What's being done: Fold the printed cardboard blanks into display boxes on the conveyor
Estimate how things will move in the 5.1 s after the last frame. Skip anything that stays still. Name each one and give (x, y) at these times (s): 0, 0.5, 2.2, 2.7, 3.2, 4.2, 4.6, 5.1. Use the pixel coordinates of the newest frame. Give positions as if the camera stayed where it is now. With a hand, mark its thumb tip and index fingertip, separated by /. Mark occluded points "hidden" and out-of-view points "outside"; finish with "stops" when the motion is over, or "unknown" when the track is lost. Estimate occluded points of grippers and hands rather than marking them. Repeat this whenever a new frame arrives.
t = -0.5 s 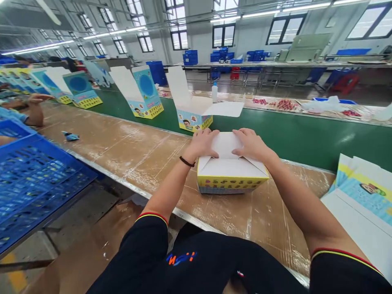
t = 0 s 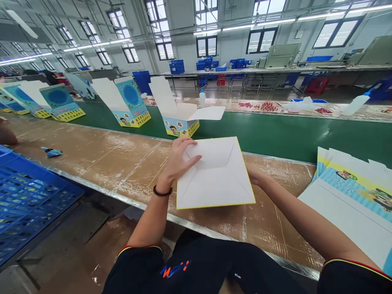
blue and yellow printed cardboard box: (214, 173) (252, 127) (195, 108) stops
blue and yellow printed cardboard box: (352, 204) (352, 204) hidden outside (365, 113) (212, 191) (219, 182) (207, 166)
left hand: (199, 154)/(196, 145) (207, 165)/(207, 158) (211, 175)/(210, 172) (215, 167)/(214, 162) (199, 100)/(204, 99) (171, 101)/(156, 100) (167, 115)/(158, 95) (162, 112)/(192, 99)
right hand: (228, 160)/(226, 165) (251, 123)/(251, 120) unknown

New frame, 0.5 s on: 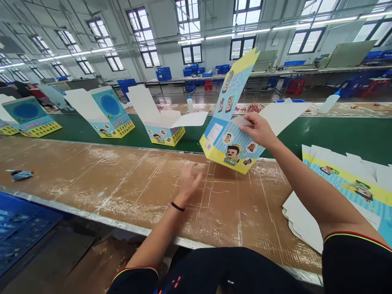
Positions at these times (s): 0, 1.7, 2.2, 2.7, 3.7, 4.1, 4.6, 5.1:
blue and yellow printed cardboard box: (236, 135) (177, 119) stops
blue and yellow printed cardboard box: (349, 192) hidden outside (333, 126) hidden (191, 218) hidden (186, 187)
left hand: (199, 172)/(198, 165) (204, 182)/(203, 179) (207, 174)/(206, 168) (184, 108)/(190, 106) (154, 111)/(139, 110) (149, 126)/(140, 106) (136, 127)/(173, 110) unknown

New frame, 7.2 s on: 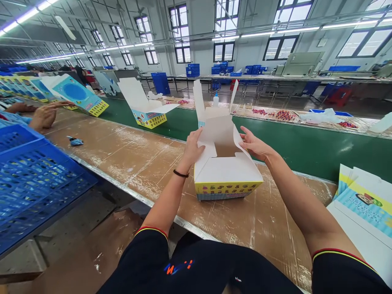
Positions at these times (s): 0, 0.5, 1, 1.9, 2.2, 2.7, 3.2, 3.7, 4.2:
blue and yellow printed cardboard box: (225, 166) (227, 168) (225, 169) (225, 167) (225, 166) (226, 170) (225, 179) (233, 188) (229, 185)
left hand: (202, 148)/(205, 128) (209, 148)/(212, 149) (218, 161)/(216, 140) (219, 159)/(216, 140) (213, 141)/(207, 135) (201, 142)/(198, 132) (209, 158)/(198, 142) (223, 165)/(209, 147) (214, 163)/(202, 145)
right hand: (235, 143)/(239, 126) (235, 145)/(230, 145) (226, 153)/(225, 138) (227, 147)/(230, 132) (239, 150)/(233, 149) (260, 138)/(245, 132) (246, 150)/(242, 143) (248, 185)/(264, 163) (261, 185)/(256, 168)

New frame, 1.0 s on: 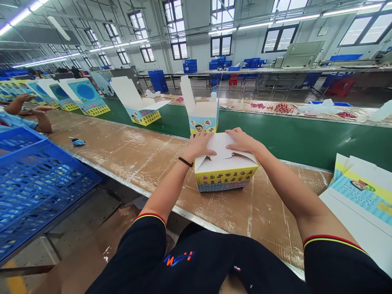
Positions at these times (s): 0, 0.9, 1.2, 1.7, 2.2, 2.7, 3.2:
blue and yellow printed cardboard box: (224, 163) (224, 161) (223, 160) (224, 163) (223, 172) (231, 179) (227, 177)
left hand: (216, 155)/(215, 135) (217, 153)/(214, 135) (211, 135)/(205, 130) (198, 136)/(196, 127) (207, 152)/(197, 138) (220, 157)/(207, 141) (212, 156)/(200, 140)
right hand: (225, 148)/(223, 133) (225, 142)/(227, 126) (237, 144)/(231, 143) (255, 130)/(242, 126) (242, 142)/(239, 136) (245, 176)/(261, 155) (258, 176)/(253, 160)

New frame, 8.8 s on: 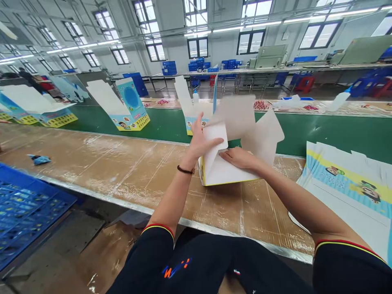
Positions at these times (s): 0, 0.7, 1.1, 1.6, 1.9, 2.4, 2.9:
blue and yellow printed cardboard box: (236, 149) (226, 153) (225, 157) (224, 157) (218, 158) (236, 137) (253, 123)
left hand: (223, 141)/(204, 114) (206, 136)/(204, 122) (206, 137)/(209, 138) (218, 145)/(212, 130) (210, 142)/(205, 132) (188, 143)/(184, 136) (210, 171)/(211, 165)
right hand: (218, 153)/(223, 164) (239, 129)/(247, 113) (231, 132)/(227, 134) (221, 136)/(224, 124) unknown

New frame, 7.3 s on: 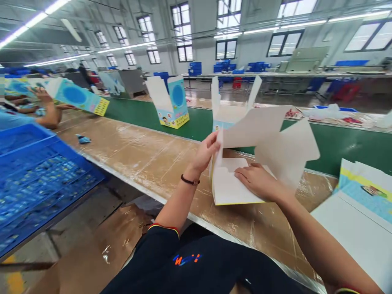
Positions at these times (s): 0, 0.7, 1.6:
blue and yellow printed cardboard box: (254, 163) (244, 162) (239, 166)
left hand: (221, 141)/(228, 133) (226, 143)/(224, 136) (228, 150)/(228, 136)
right hand: (234, 172)/(235, 179) (299, 130)/(298, 121) (244, 148)/(243, 133)

